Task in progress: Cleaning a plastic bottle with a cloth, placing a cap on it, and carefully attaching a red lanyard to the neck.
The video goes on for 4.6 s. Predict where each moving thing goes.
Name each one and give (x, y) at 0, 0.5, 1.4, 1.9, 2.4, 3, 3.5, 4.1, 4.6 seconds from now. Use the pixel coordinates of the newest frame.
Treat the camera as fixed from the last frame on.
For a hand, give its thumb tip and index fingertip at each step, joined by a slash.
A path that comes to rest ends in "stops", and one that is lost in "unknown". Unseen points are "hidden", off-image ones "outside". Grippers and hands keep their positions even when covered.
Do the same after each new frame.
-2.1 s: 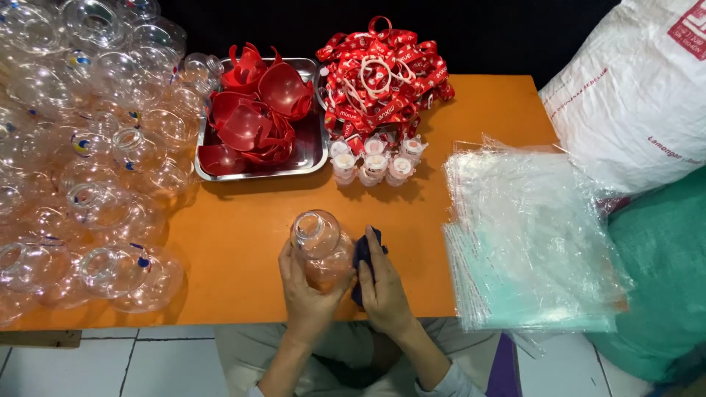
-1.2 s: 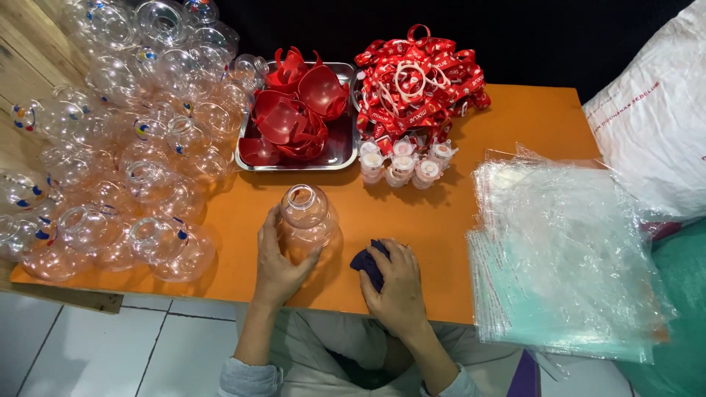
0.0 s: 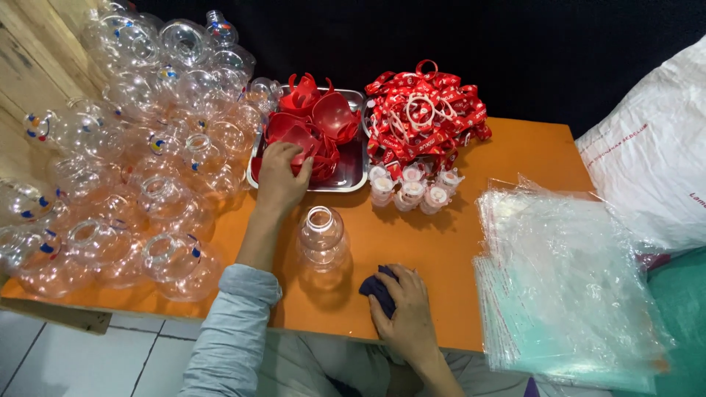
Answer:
dark blue cloth: (379, 289) (379, 287) (451, 251) (441, 240) (436, 221) (433, 230) (416, 213) (413, 223) (432, 213)
red plastic cape-shaped cover: (292, 140) (287, 129) (432, 208) (416, 242) (415, 241) (412, 245) (404, 241) (411, 235) (412, 242)
left hand: (311, 158)/(302, 150) (301, 139)/(301, 134) (414, 193)/(425, 194) (401, 218)/(406, 225) (407, 224)/(415, 234) (399, 225)/(405, 231) (394, 219)/(402, 224) (386, 216)/(390, 228) (393, 219)/(395, 228)
right hand: (371, 297)/(375, 275) (371, 293)/(373, 274) (474, 252)/(484, 220) (448, 211)/(433, 232) (437, 223)/(449, 205) (444, 225)/(444, 207) (405, 231)/(413, 209) (382, 255)/(390, 221) (429, 239)/(434, 211)

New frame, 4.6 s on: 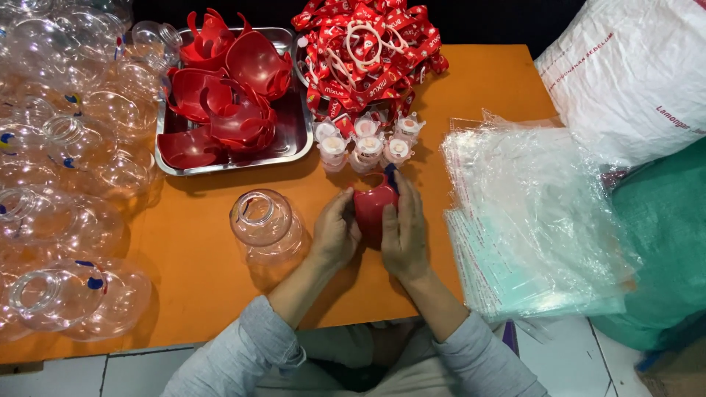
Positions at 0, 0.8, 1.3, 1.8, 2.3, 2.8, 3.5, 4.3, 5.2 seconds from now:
dark blue cloth: (392, 179) (384, 182) (377, 200) (424, 181) (379, 196) (388, 204) (425, 222) (402, 217) (371, 224)
red plastic cape-shaped cover: (374, 212) (361, 211) (368, 222) (386, 217) (383, 213) (385, 224) (395, 223) (373, 228) (360, 228)
left hand: (348, 188)/(351, 199) (342, 189)/(347, 194) (353, 195)/(356, 212) (399, 232)/(398, 226) (394, 223)/(391, 217) (401, 247)/(390, 246) (411, 246)/(388, 193) (367, 204)/(384, 204) (360, 192)/(380, 206)
right hand: (392, 211)/(394, 175) (378, 217)/(372, 184) (391, 205)/(380, 184) (421, 203)/(424, 175) (377, 234)/(361, 206) (371, 249)/(372, 212) (444, 202)/(418, 222) (408, 226)/(412, 184) (375, 213)/(372, 208)

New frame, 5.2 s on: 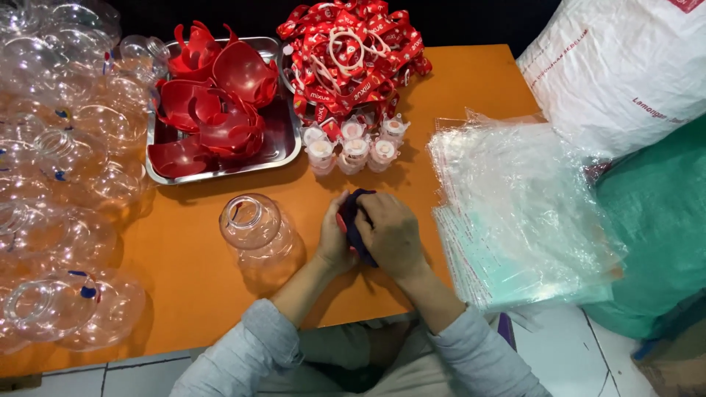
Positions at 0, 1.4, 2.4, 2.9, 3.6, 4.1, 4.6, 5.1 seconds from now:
dark blue cloth: (355, 218) (356, 206) (362, 210) (357, 216) (351, 218) (357, 241) (364, 205) (372, 237)
left hand: (345, 189)/(365, 201) (341, 188)/(363, 196) (341, 196)/(360, 200) (345, 188)/(377, 200) (342, 202)/(359, 213) (361, 199)/(387, 210) (341, 196)/(360, 206) (342, 193)/(365, 201)
right hand: (359, 207)/(356, 203) (351, 216)/(347, 201) (367, 215)/(370, 211) (339, 235)/(339, 212) (360, 232)/(349, 225) (363, 257)/(355, 255) (362, 218)/(361, 210) (393, 229)/(379, 223)

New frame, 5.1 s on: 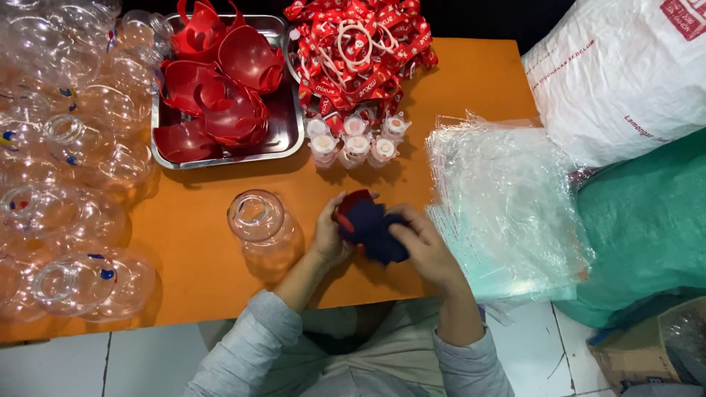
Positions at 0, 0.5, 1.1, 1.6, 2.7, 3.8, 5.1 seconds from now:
dark blue cloth: (375, 232) (442, 221) (372, 207) (370, 224) (390, 217) (359, 235) (452, 221)
red plastic cape-shaped cover: (352, 211) (377, 222) (367, 242) hidden (367, 248) (356, 263) (362, 244)
left hand: (348, 185)/(369, 193) (362, 199)/(373, 215) (360, 228)/(376, 242) (350, 224)/(369, 227) (341, 223)/(364, 226) (345, 242)/(341, 255) (357, 241)/(360, 211)
right hand: (395, 225)/(383, 219) (437, 225)/(444, 213) (382, 228)/(376, 202) (356, 258)/(359, 225) (397, 238)/(390, 208) (367, 244)/(363, 249) (476, 213)/(472, 205)

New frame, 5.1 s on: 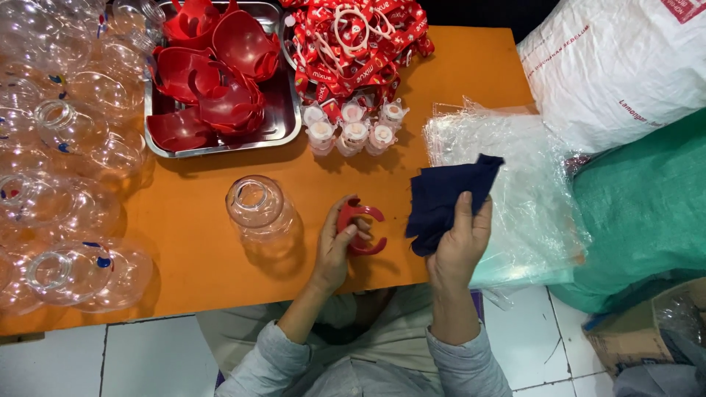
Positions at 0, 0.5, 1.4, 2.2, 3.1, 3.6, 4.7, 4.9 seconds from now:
dark blue cloth: (447, 200) (404, 205) (341, 240) (336, 219) (407, 175) (328, 242) (341, 218) (330, 240)
red plastic cape-shaped cover: (359, 227) (339, 227) (335, 220) (327, 234) (339, 229) (343, 219) (333, 234) (343, 217)
left hand: (354, 224)/(355, 195) (320, 211)/(356, 205) (317, 205)/(339, 211) (317, 204)/(339, 207) (325, 203)/(358, 212) (323, 206)/(340, 213) (320, 203)/(342, 208) (326, 196)/(343, 212)
right hand: (470, 190)/(467, 183) (409, 204)/(415, 208) (339, 248)/(317, 235) (348, 229)/(342, 220) (416, 186)/(415, 187) (346, 246)/(312, 239) (352, 235)/(339, 219) (339, 259)/(323, 242)

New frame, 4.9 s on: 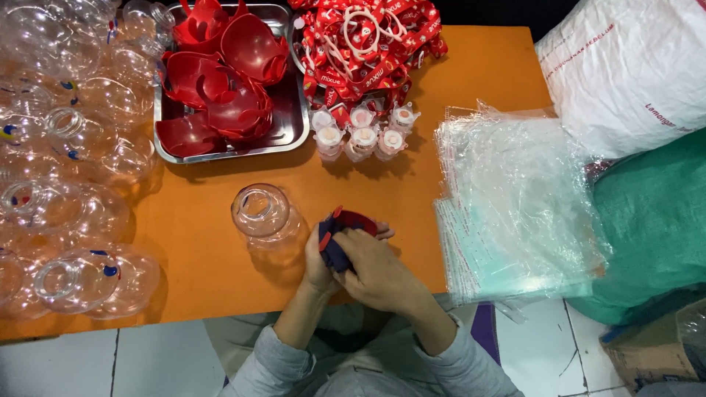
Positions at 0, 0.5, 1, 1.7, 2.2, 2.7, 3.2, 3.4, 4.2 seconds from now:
dark blue cloth: (335, 248) (346, 244) (421, 217) (385, 201) (377, 215) (375, 212) (364, 209) (377, 207) (371, 192)
red plastic cape-shaped cover: (349, 227) (346, 227) (376, 220) (368, 226) (359, 223) (355, 219) (366, 227) (371, 231) (355, 221)
left hand: (331, 205)/(348, 222) (333, 214)/(365, 208) (354, 223)/(365, 215) (378, 238)/(389, 229) (379, 253)/(393, 248) (380, 255)/(376, 279) (384, 252)/(379, 269) (384, 251)/(384, 264) (350, 230)/(364, 217)
right hand: (345, 268)/(328, 250) (336, 286)/(332, 246) (399, 214)/(397, 228) (388, 205)/(377, 188) (371, 241)/(364, 208) (371, 241)/(362, 206) (359, 239)/(344, 213) (391, 213)/(369, 194) (372, 208)/(371, 183)

